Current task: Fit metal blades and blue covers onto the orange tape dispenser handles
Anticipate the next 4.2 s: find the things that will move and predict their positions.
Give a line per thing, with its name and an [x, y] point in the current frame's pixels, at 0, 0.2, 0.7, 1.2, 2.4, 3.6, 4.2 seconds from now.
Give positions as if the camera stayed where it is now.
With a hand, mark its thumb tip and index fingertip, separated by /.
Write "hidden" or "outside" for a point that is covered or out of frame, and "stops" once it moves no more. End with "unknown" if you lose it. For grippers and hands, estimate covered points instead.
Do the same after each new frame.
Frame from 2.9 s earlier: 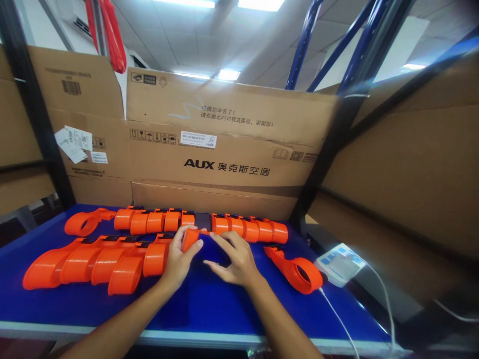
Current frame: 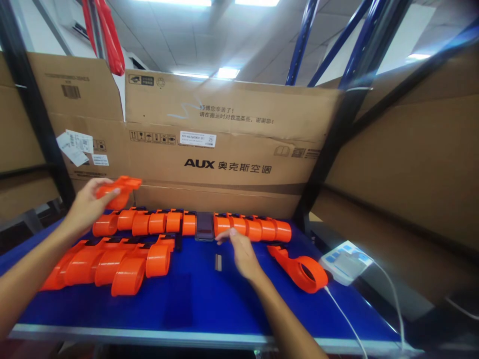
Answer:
orange tape dispenser handle: [117, 192] [172, 217] [222, 250] [208, 258] [204, 268] [209, 268] [202, 267]
small metal blade: [219, 262] [219, 262] [219, 262] [219, 262] [226, 230] stops
left hand: [119, 189]/[115, 182] [174, 215]/[169, 206] [222, 252]/[217, 228] [211, 237]/[212, 236] [204, 234]/[205, 235] stops
right hand: [232, 228]/[217, 237] [225, 228]/[220, 220] [237, 229]/[236, 229] [226, 233]/[223, 231] [229, 230]/[233, 228] [226, 235]/[234, 237] [229, 234]/[236, 235]

